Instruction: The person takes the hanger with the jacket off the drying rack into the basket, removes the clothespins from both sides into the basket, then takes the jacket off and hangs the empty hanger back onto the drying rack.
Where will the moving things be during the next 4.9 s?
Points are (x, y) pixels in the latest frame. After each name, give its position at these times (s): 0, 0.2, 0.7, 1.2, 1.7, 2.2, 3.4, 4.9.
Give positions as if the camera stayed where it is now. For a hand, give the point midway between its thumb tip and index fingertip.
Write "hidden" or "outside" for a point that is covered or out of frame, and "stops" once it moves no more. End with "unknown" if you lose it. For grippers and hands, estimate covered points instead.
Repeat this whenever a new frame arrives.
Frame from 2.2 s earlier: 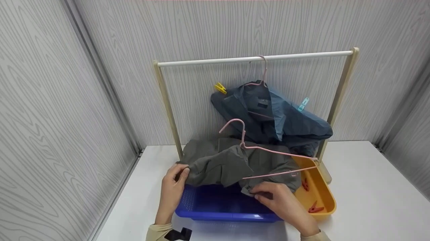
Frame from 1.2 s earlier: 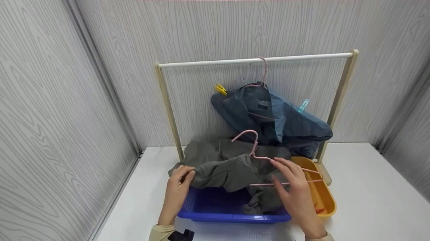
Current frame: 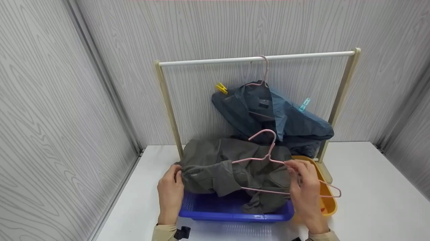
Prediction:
pink wire hanger: (268, 171) (270, 170) (266, 173) (261, 175) (261, 175) (266, 175) (275, 172) (280, 167)
left hand: (180, 167) (182, 164) (221, 168) (219, 172) (213, 172) (213, 170) (199, 168) (192, 176)
right hand: (284, 163) (285, 162) (282, 164) (278, 166) (278, 167) (282, 165) (293, 161) (299, 161)

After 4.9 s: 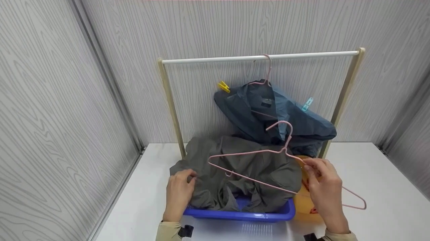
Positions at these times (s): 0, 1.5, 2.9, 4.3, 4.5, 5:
pink wire hanger: (282, 166) (276, 169) (277, 169) (259, 111) (253, 102) (244, 94)
left hand: (194, 174) (169, 148) (173, 116) stops
right hand: (302, 161) (294, 164) (295, 163) (274, 99) (265, 90) (255, 79)

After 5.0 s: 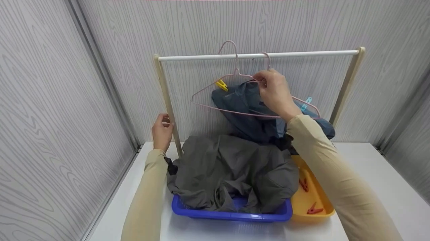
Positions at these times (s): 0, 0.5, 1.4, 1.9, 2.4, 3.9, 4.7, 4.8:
pink wire hanger: (242, 92) (238, 101) (235, 103) stops
left hand: (170, 117) (169, 117) (170, 120) (167, 125) (173, 150) (181, 167) (176, 173) (176, 172)
right hand: (253, 78) (249, 89) (261, 104) (274, 127) (292, 158) (280, 165) (281, 170) (282, 170)

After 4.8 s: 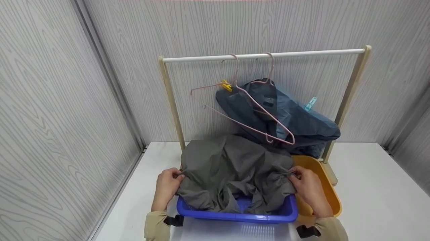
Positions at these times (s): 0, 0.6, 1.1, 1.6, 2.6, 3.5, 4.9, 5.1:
left hand: (181, 173) (178, 166) (177, 161) (181, 159) (193, 175) stops
right hand: (287, 171) (292, 165) (295, 160) (294, 161) (288, 160) (256, 182) (278, 158) (277, 156)

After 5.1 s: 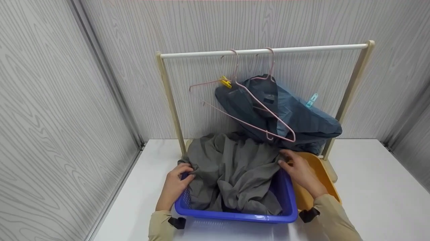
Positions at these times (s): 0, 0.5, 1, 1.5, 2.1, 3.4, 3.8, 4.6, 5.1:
left hand: (193, 170) (192, 171) (193, 171) (193, 171) (193, 170) (192, 167) (193, 165) (228, 197) (230, 196)
right hand: (277, 153) (275, 154) (279, 153) (276, 159) (257, 181) (265, 173) stops

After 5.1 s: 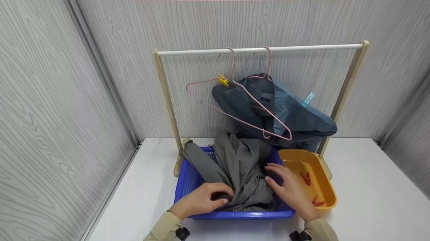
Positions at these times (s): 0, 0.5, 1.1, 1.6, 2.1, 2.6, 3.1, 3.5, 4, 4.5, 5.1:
left hand: (226, 194) (190, 151) (194, 158) (199, 180) (198, 180) (195, 161) (200, 158) (198, 160) (197, 165) (196, 157) (218, 147)
right hand: (262, 169) (262, 171) (261, 171) (261, 172) (261, 172) (261, 171) (261, 172) (262, 172) (263, 171) (266, 162) (255, 147)

